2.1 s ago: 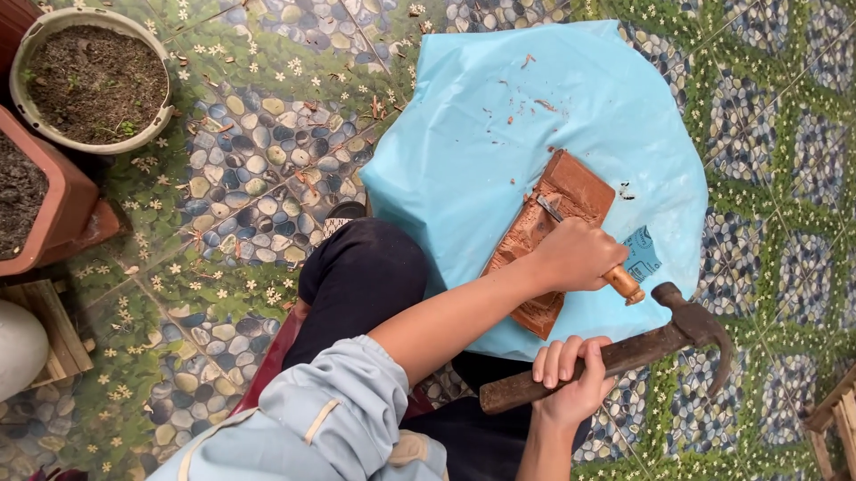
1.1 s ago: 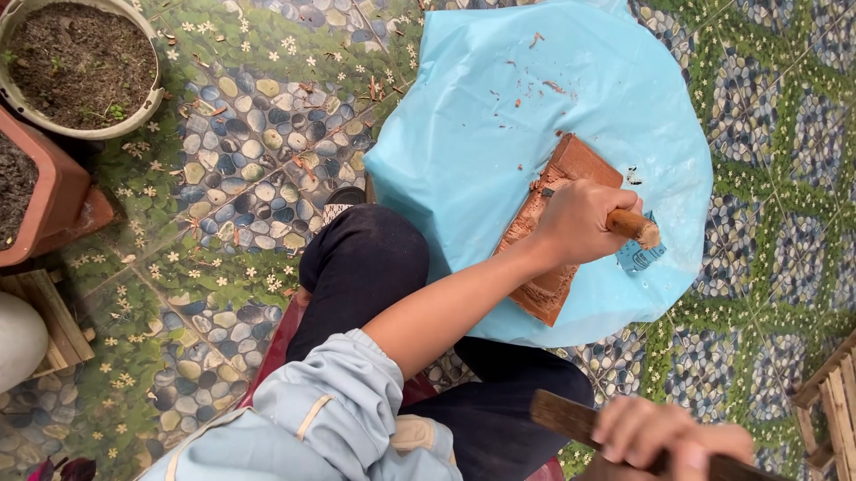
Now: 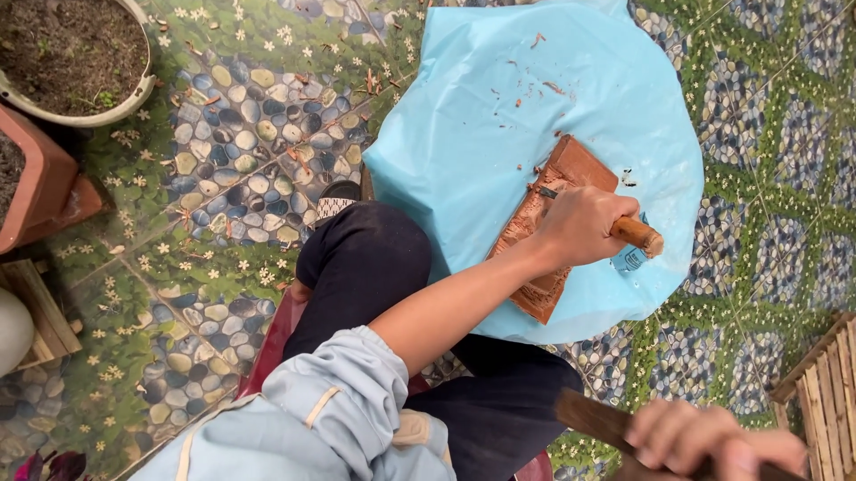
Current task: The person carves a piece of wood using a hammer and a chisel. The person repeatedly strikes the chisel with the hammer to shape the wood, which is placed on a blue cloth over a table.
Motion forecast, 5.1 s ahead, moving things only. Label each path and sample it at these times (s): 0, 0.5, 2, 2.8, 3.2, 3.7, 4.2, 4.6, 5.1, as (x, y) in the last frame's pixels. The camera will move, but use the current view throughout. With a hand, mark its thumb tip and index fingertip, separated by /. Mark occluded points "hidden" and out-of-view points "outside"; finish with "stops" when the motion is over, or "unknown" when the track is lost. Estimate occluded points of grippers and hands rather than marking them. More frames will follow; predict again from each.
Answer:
claw hammer with dark wooden handle: (709, 461) (702, 365) (728, 442) (663, 356) (660, 383) (691, 429) (690, 461) (682, 405) (671, 415)
chisel with orange wooden handle: (610, 223) (591, 235) (608, 224) (584, 238) (614, 252) (598, 221) (600, 226) (599, 241) (617, 252)
left hand: (621, 229)/(613, 234) (588, 237)/(587, 251) (622, 228)/(608, 234) (596, 247)/(589, 252) (620, 257)/(611, 262) (624, 218)/(600, 233) (604, 230)/(600, 235) (605, 244)/(599, 250) (622, 255)/(616, 262)
right hand: (690, 403)/(681, 428) (640, 353)/(633, 378) (665, 390)/(653, 416) (613, 348)/(613, 352) (612, 373)/(612, 376) (626, 405)/(618, 431) (647, 396)/(641, 431) (615, 381)/(606, 402) (620, 392)/(613, 405)

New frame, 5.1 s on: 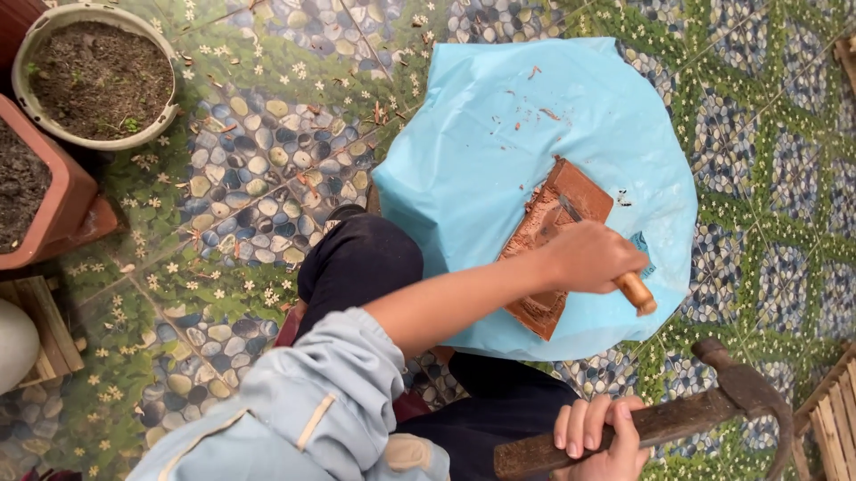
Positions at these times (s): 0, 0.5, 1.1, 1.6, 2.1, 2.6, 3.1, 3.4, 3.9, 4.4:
claw hammer with dark wooden handle: (671, 420) (671, 396) (619, 440) (665, 363) (645, 354) (691, 386) (669, 367) (659, 366) (664, 383) (666, 339)
chisel with orange wooden handle: (614, 265) (606, 248) (604, 239) (606, 240) (613, 246) (606, 239) (608, 237) (600, 248) (593, 263) (592, 267)
left hand: (619, 268)/(614, 274) (610, 260)/(605, 264) (607, 250)/(598, 248) (601, 253)/(604, 256) (613, 256)/(602, 250) (607, 251)/(599, 250) (614, 251)/(598, 249) (599, 256)/(591, 252) (588, 268)/(586, 266) (591, 274)/(591, 270)
right hand: (620, 399)/(613, 411) (622, 380)/(610, 393) (669, 396)/(670, 394) (596, 354)/(600, 393) (606, 358)/(605, 377) (609, 354)/(604, 380) (593, 345)/(592, 366) (591, 350)/(588, 370) (614, 366)/(609, 382) (632, 315)/(623, 330)

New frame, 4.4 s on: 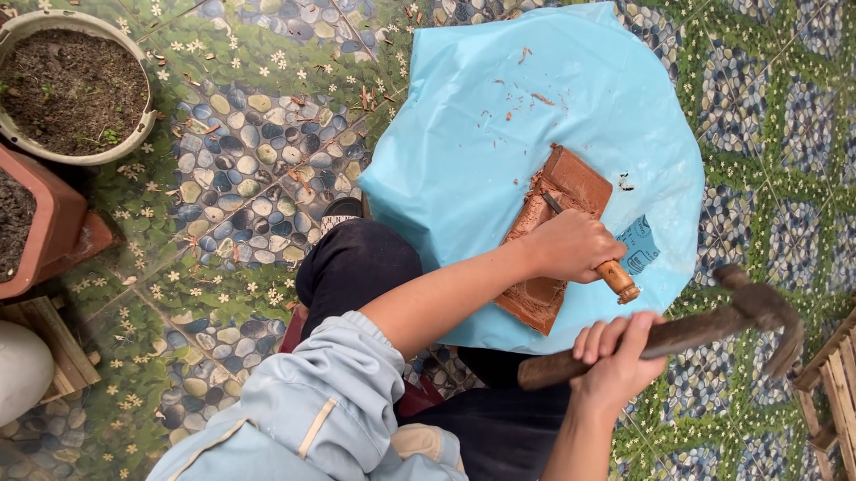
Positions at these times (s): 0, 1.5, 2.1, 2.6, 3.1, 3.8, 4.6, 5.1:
claw hammer with dark wooden handle: (675, 335) (723, 349) (686, 438) (716, 391) (711, 394) (743, 419) (711, 386) (696, 283)
chisel with orange wooden handle: (597, 255) (615, 232) (613, 226) (609, 241) (621, 258) (618, 236) (605, 247) (600, 250)
left hand: (596, 261)/(595, 258) (619, 239)/(623, 244) (619, 233)/(609, 234) (603, 250)/(602, 253) (630, 266)/(615, 269) (608, 241)/(609, 243) (594, 250)/(596, 250) (609, 260)/(606, 253)
right hand: (639, 312)/(630, 327) (717, 353)/(680, 334) (692, 398)/(676, 430) (677, 374)/(661, 388) (681, 376)/(655, 388) (680, 374)/(677, 411) (661, 365)/(653, 376) (674, 281)/(660, 279)

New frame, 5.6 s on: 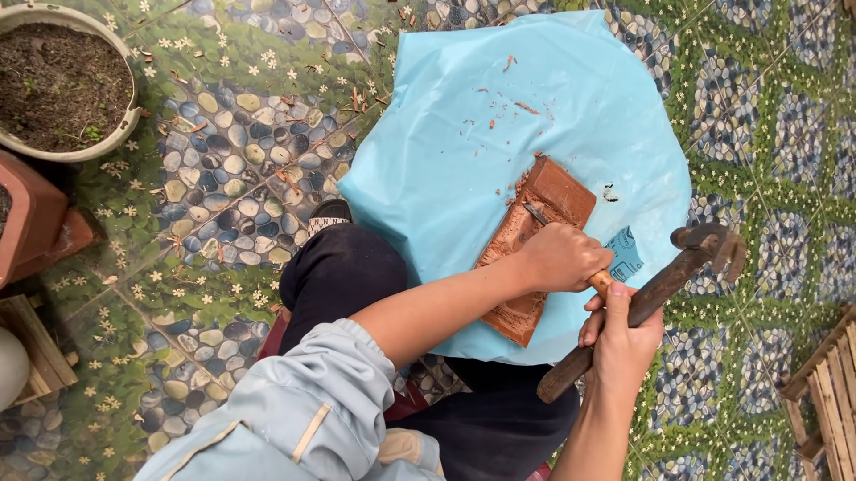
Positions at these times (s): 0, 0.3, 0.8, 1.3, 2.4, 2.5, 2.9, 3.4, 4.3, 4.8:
claw hammer with dark wooden handle: (653, 294) (618, 307) (707, 330) (673, 384) (705, 394) (702, 392) (665, 291) (661, 296) (674, 293) (741, 396)
chisel with orange wooden handle: (578, 259) (569, 261) (599, 248) (600, 242) (590, 251) (591, 255) (587, 257) (586, 258) (596, 251) (602, 246)
left hand: (596, 275)/(592, 268) (572, 265)/(567, 277) (597, 256)/(602, 254) (601, 250)/(605, 252) (586, 256)/(588, 256) (586, 258)/(588, 257) (597, 268)/(594, 263) (602, 269)/(597, 264) (607, 263)/(602, 255) (605, 253)/(603, 254)
right hand: (618, 286)/(617, 293) (603, 293)/(588, 301) (675, 321)/(654, 327) (675, 386)/(642, 407) (657, 372)/(648, 390) (656, 370)/(647, 385) (632, 286)/(633, 282) (624, 281)/(628, 284) (642, 279)/(642, 277) (721, 374)/(689, 387)

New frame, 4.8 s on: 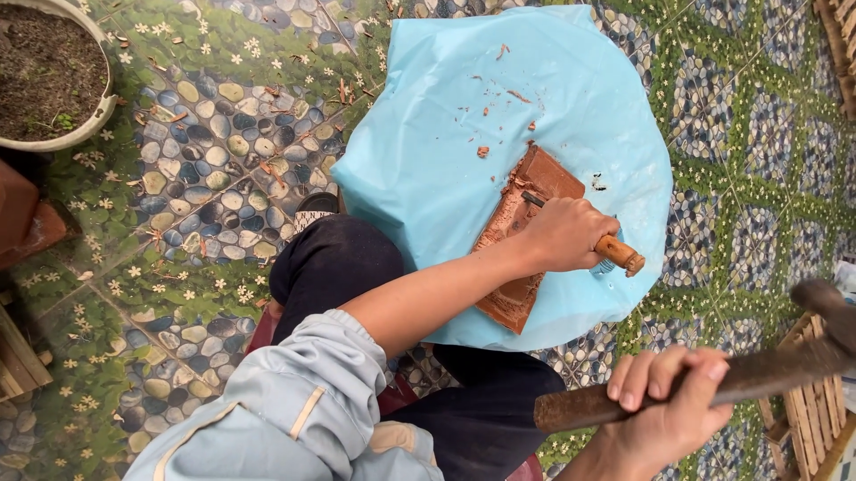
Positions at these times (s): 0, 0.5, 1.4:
claw hammer with dark wooden handle: (729, 379) (745, 458) (673, 391)
right hand: (710, 359)/(680, 373) (754, 443)/(717, 437) (630, 370)/(613, 400)

